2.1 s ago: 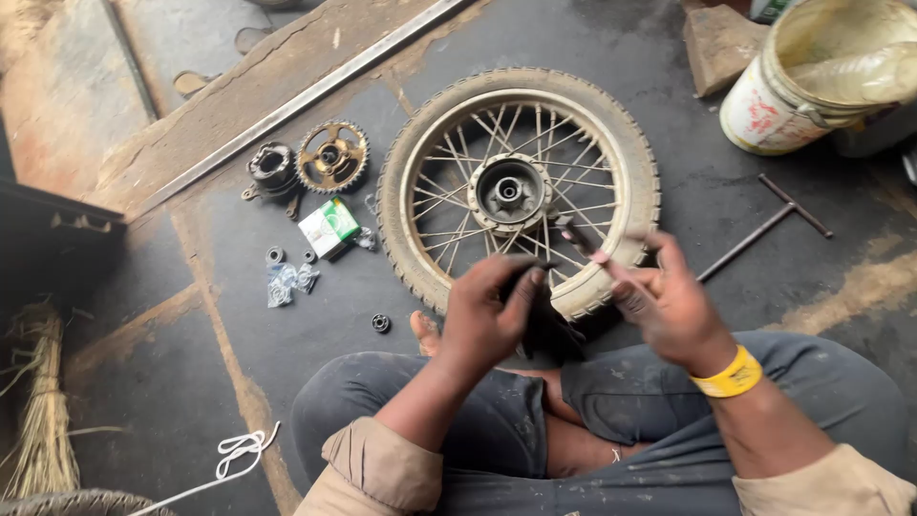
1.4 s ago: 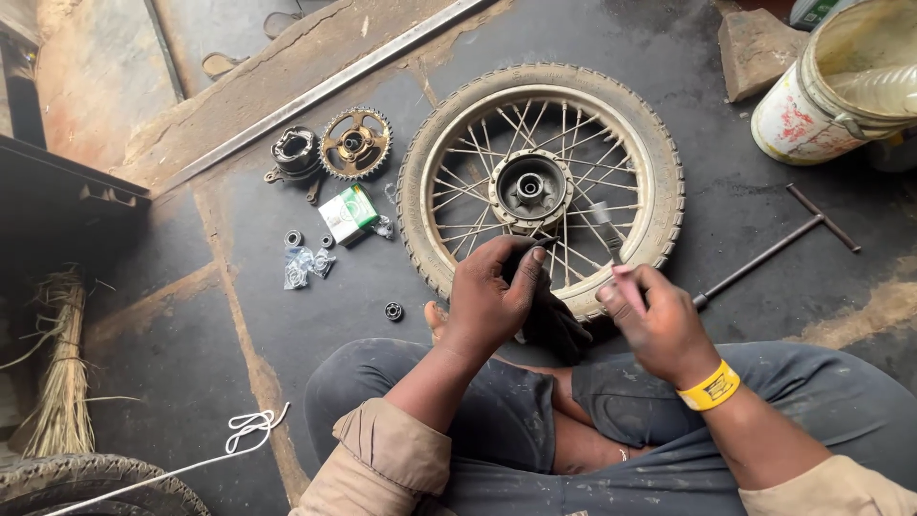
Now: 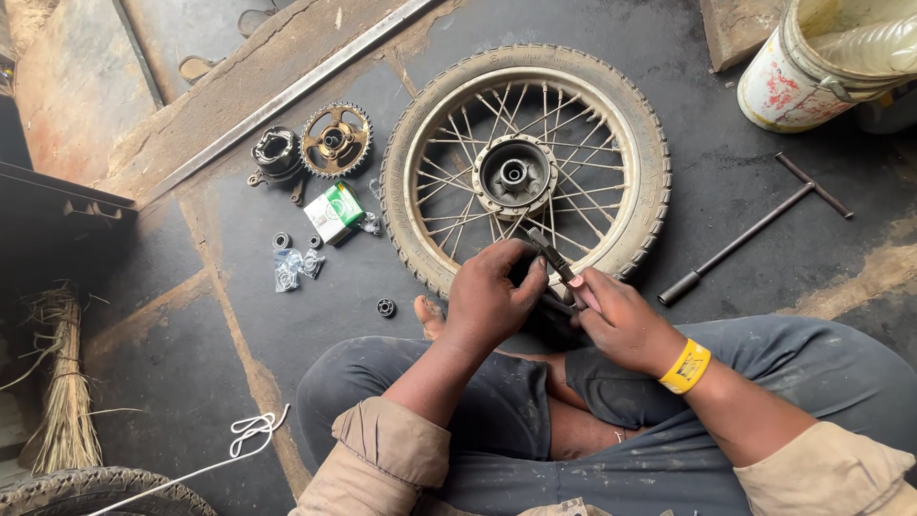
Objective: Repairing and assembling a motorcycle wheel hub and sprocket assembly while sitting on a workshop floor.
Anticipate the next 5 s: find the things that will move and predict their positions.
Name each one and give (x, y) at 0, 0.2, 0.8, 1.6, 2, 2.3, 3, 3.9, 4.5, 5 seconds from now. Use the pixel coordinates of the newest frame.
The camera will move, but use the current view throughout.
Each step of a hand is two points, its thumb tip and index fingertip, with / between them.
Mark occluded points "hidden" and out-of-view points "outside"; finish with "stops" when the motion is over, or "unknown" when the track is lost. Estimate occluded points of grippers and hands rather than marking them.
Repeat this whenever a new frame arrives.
black cloth rag: (545, 315) (548, 320) (549, 314) (548, 333) (552, 332) (550, 326) (537, 324) (550, 354) (519, 323) (572, 270)
pink-handled pliers: (565, 272) (564, 271) (569, 255) (582, 287) (584, 287) (582, 285) (575, 281) (669, 212) (673, 198) (718, 249)
left hand: (541, 264)/(533, 261) (544, 266)/(533, 264) (542, 261)/(540, 268) (559, 277)/(571, 296) (552, 270)/(569, 283) (559, 266)/(567, 287) (551, 264)/(565, 284) (534, 305)/(534, 299) (502, 281)/(507, 269) (520, 293)/(494, 264)
right hand: (584, 307)/(573, 289) (554, 299)/(573, 280) (582, 259)/(582, 251) (575, 309)/(576, 259) (586, 299)/(581, 264) (573, 309)/(571, 286) (565, 306)/(561, 272) (664, 225)/(689, 224) (667, 228)/(701, 189) (593, 259)/(588, 242)

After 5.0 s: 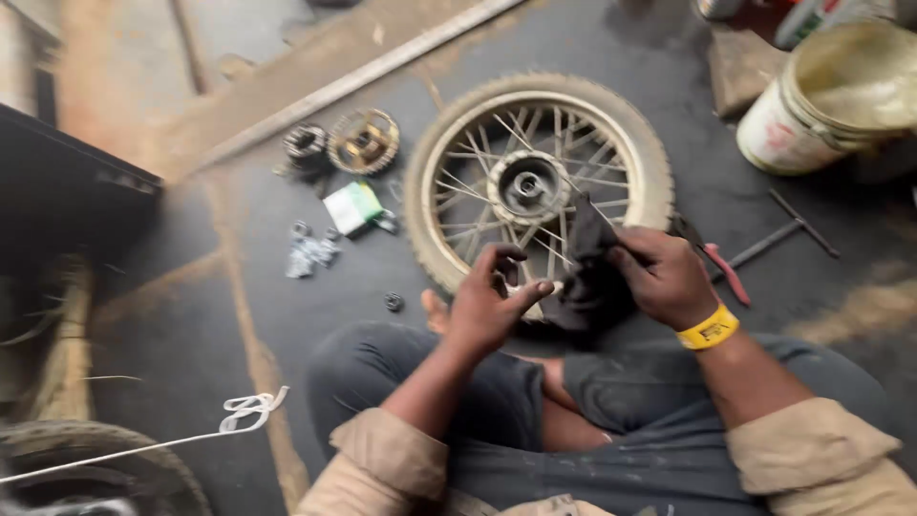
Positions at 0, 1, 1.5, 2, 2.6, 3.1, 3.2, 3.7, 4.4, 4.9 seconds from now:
black cloth rag: (593, 272) (576, 279) (567, 307) (565, 260) (558, 222) (561, 224) (560, 222) (562, 243) stops
silver ball bearing: hidden hidden hidden hidden hidden hidden hidden hidden (542, 303) (557, 208)
spoked motorcycle wheel: (534, 193) (534, 193) (534, 193) (534, 193) (534, 193) (534, 193) (534, 193) (534, 193) (534, 193) (566, 214)
left hand: (545, 288)/(521, 261) (498, 266)/(505, 264) (497, 275)/(506, 277) (516, 201)/(509, 193) (494, 168)/(483, 183) (497, 181)/(486, 186) (496, 180)/(485, 187) (474, 154)/(471, 173) (512, 255)/(571, 252) (621, 363)/(597, 310)
right hand: (613, 263)/(609, 248) (642, 237)/(629, 237) (616, 270)/(617, 261) (591, 185)/(600, 172) (564, 160)/(575, 157) (564, 165)/(577, 158) (565, 164)/(580, 156) (583, 162)/(609, 139) (570, 315)/(562, 280) (580, 218)/(571, 194)

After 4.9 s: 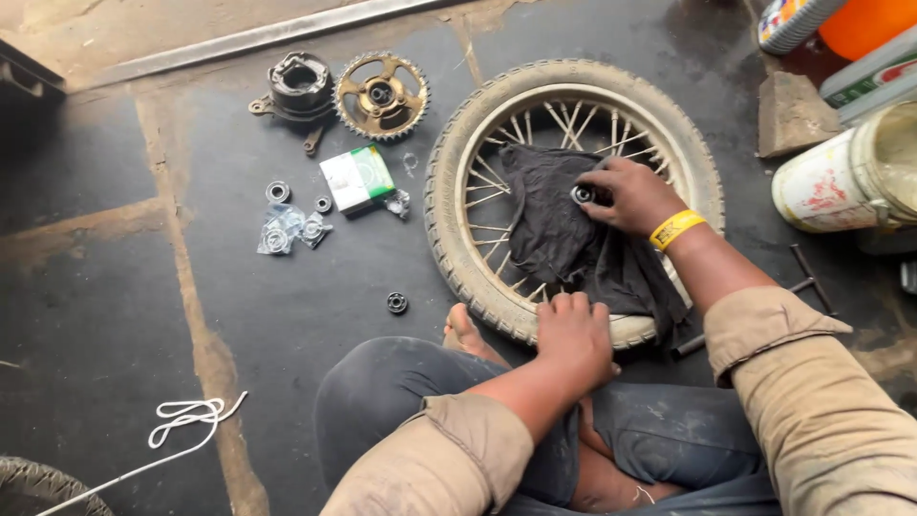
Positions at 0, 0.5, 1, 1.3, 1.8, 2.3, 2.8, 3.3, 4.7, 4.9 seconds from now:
wooden-handled hammer: hidden hidden hidden hidden hidden hidden (620, 270) (687, 245) (648, 227) (601, 230)
silver ball bearing: (583, 193) (574, 195) (592, 227) stops
spoked motorcycle wheel: (573, 201) (567, 197) (588, 212) (535, 202) (524, 231) (547, 231) (552, 227) (583, 234) stops
left hand: (616, 371)/(593, 311) (596, 325)/(592, 310) (594, 369)/(594, 325) (447, 232)/(434, 200) (429, 228)/(393, 198) (442, 237)/(387, 204) (448, 223)/(396, 187) (469, 244)/(407, 198) (484, 229)/(425, 187) (522, 199)/(481, 174)
right hand: (586, 208)/(581, 179) (575, 207)/(568, 184) (631, 263)/(648, 196) outside unknown

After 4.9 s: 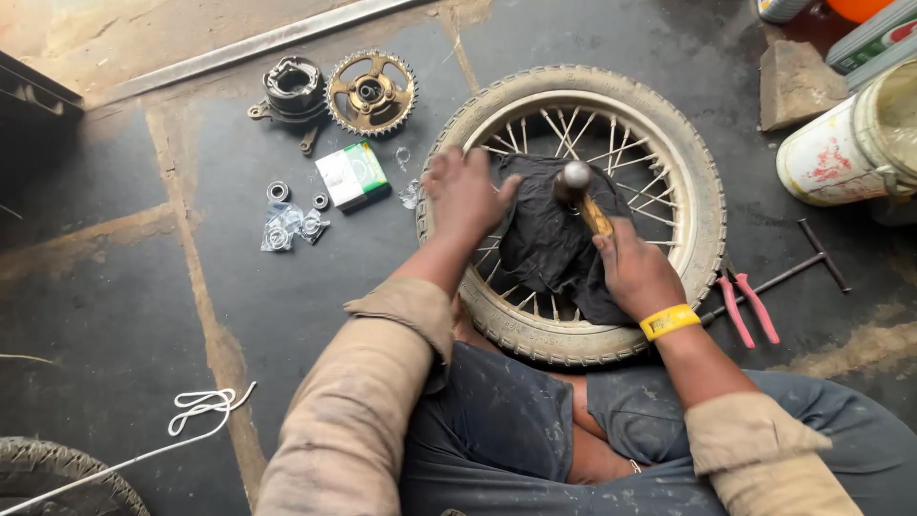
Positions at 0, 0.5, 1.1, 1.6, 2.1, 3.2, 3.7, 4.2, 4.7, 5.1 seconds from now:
black cloth rag: (556, 241) (560, 246) (558, 255) (565, 238) (562, 241) (585, 265) (576, 251) (577, 254) (564, 251) (568, 251)
wooden-handled hammer: (590, 208) (603, 198) (609, 215) (633, 219) (628, 235) (577, 235) (609, 258) (663, 234) (645, 253) (638, 255)
left hand: (514, 180)/(474, 157) (528, 171)/(520, 155) (529, 169)/(529, 149) (534, 137)/(528, 115) (536, 205)/(503, 199) (531, 226)/(517, 199) (529, 226)/(515, 206) (590, 290)/(592, 262) (598, 299)/(608, 288) (605, 299)/(612, 287)
right hand: (607, 233)/(617, 219) (608, 231)/(622, 215) (619, 243)/(625, 237) (633, 249)/(626, 255) (633, 256)/(620, 265) (610, 271)/(604, 231) (643, 285)/(627, 247) (670, 259)/(679, 225) (661, 271)/(654, 235) (652, 270)/(644, 239)

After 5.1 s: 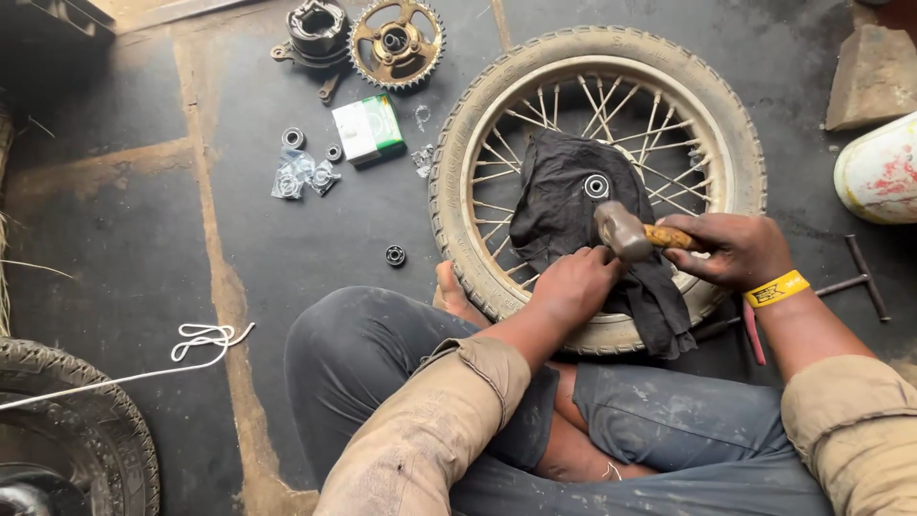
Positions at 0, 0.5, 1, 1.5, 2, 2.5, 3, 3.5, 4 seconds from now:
black cloth rag: (580, 222) (582, 221) (578, 222) (570, 227) (565, 223) (575, 247) (568, 243) (572, 238) (606, 254)
wooden-handled hammer: (652, 235) (649, 223) (662, 195) (643, 194) (636, 196) (617, 182) (594, 187) (620, 201) (808, 256)
left hand: (609, 276)/(620, 265) (607, 279)/(620, 269) (590, 135)/(592, 113) (585, 167)/(593, 146) (572, 132)/(575, 124) (579, 133)/(574, 121) (585, 130)/(580, 117) (595, 139)/(588, 121) (605, 236)/(599, 229)
right hand: (664, 252)/(662, 219) (668, 241)/(673, 210) (672, 230)/(649, 231) (641, 226)/(625, 225) (636, 228)/(631, 225) (625, 211)/(646, 190) (611, 225)/(625, 196) (634, 237)/(651, 208) (796, 281)/(812, 276)

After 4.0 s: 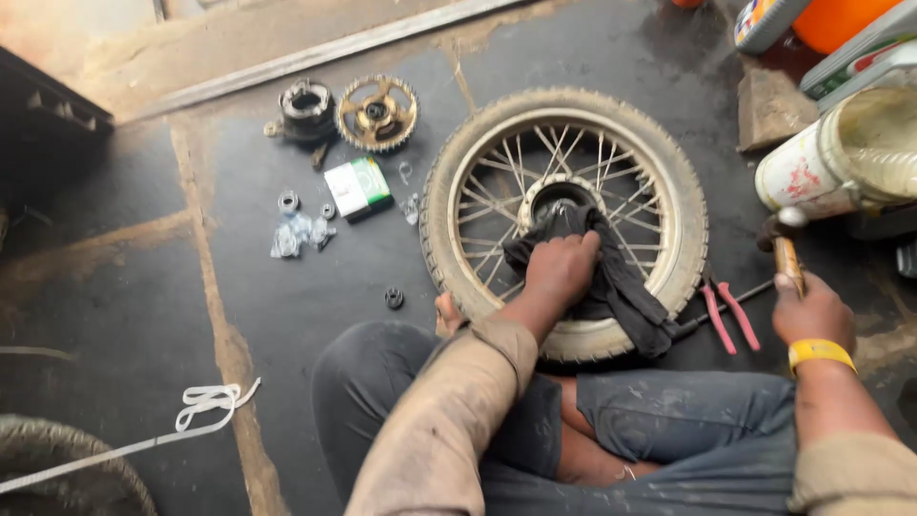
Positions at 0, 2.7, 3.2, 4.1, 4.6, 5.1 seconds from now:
left hand: (595, 256)/(589, 250) (571, 184)/(532, 156) (571, 199)/(535, 156) (553, 231)/(538, 170) (552, 223)/(537, 173) (525, 192)/(515, 151)

